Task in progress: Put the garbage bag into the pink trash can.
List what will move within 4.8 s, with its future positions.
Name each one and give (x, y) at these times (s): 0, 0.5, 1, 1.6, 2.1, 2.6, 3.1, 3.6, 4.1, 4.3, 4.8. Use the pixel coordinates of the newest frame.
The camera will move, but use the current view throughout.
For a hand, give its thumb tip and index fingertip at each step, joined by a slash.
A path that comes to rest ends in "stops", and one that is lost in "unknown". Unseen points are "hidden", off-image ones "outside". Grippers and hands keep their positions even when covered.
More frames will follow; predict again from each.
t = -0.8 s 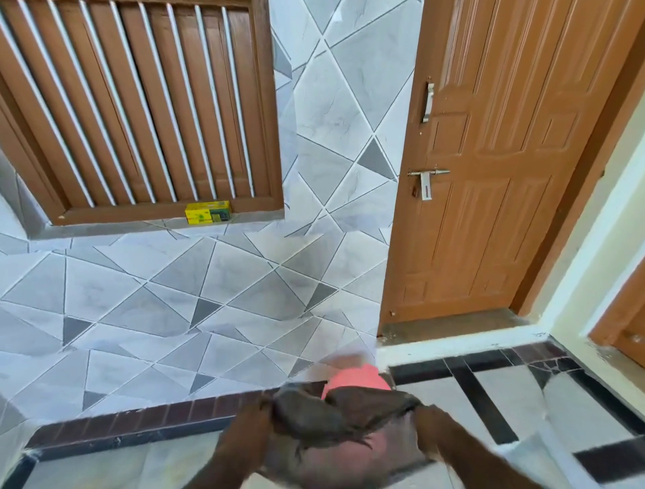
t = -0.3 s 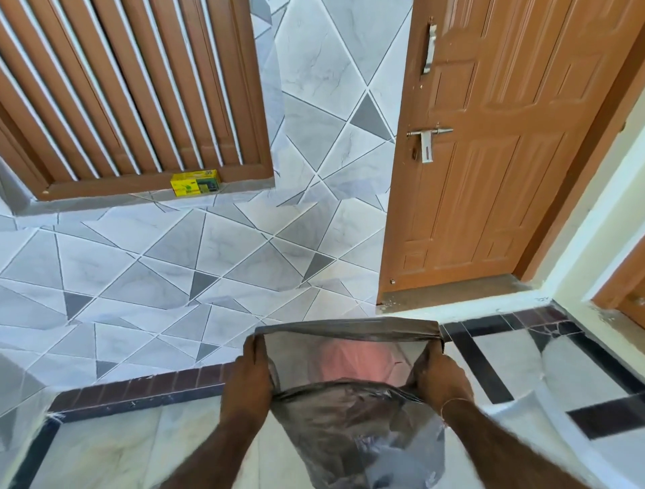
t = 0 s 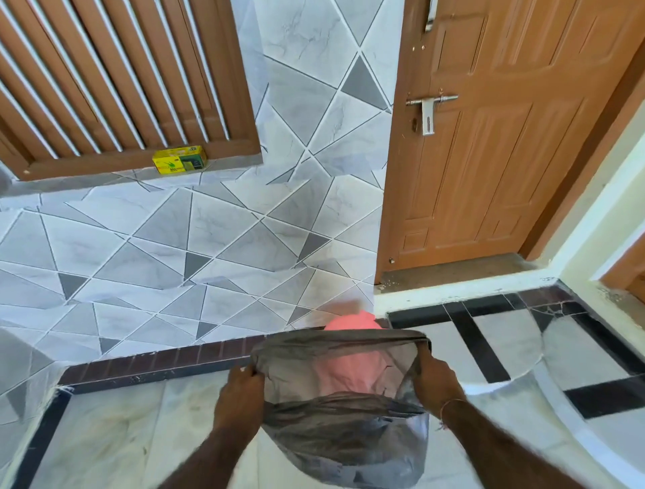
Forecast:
black garbage bag: (343, 401) (328, 365) (317, 297) (314, 292) (320, 303) (340, 290) (346, 294) (351, 320) (358, 326) (359, 334) (356, 351)
left hand: (252, 403)/(260, 385) (257, 369)/(251, 356) (255, 305)/(256, 299) (263, 294)/(262, 275) (260, 309)/(270, 275) (286, 298)/(293, 271) (294, 291)/(308, 273) (319, 338)/(319, 312) (334, 346)/(343, 323) (338, 349)/(340, 329) (314, 356)/(319, 340)
right hand: (415, 373)/(414, 348) (406, 358)/(407, 324) (391, 305)/(398, 278) (372, 290)/(383, 276) (371, 293)/(381, 285) (392, 288)/(400, 283) (388, 312)/(404, 300) (378, 342)/(399, 328) (369, 345)/(393, 326) (369, 356)/(386, 333) (368, 381)/(390, 363)

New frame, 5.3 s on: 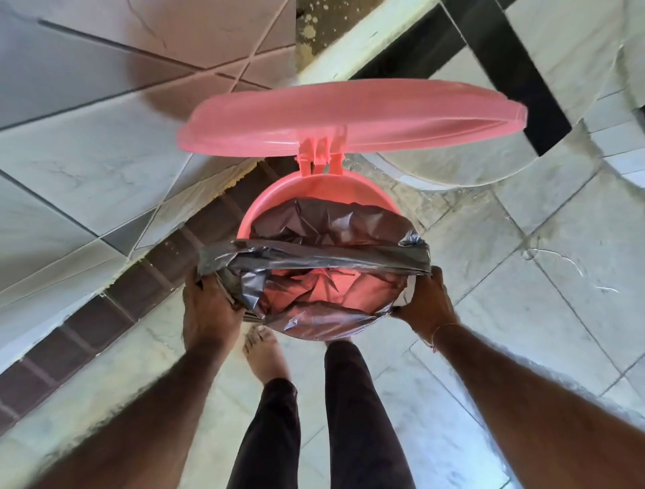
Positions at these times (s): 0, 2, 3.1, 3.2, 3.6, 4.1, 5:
black garbage bag: (321, 270) (322, 252) (335, 248) (333, 245) (328, 246) (320, 252) (321, 267)
left hand: (248, 302)/(213, 258) (273, 172)/(274, 189) (261, 197)/(259, 221) (260, 196)/(257, 229) (294, 250)/(291, 248) (256, 249)/(236, 233) (238, 309)/(244, 308)
right hand: (382, 313)/(400, 274) (377, 185)/(377, 189) (305, 282)/(303, 257) (303, 271)/(302, 261) (334, 217)/(334, 213) (351, 253)/(349, 254) (413, 300)/(391, 319)

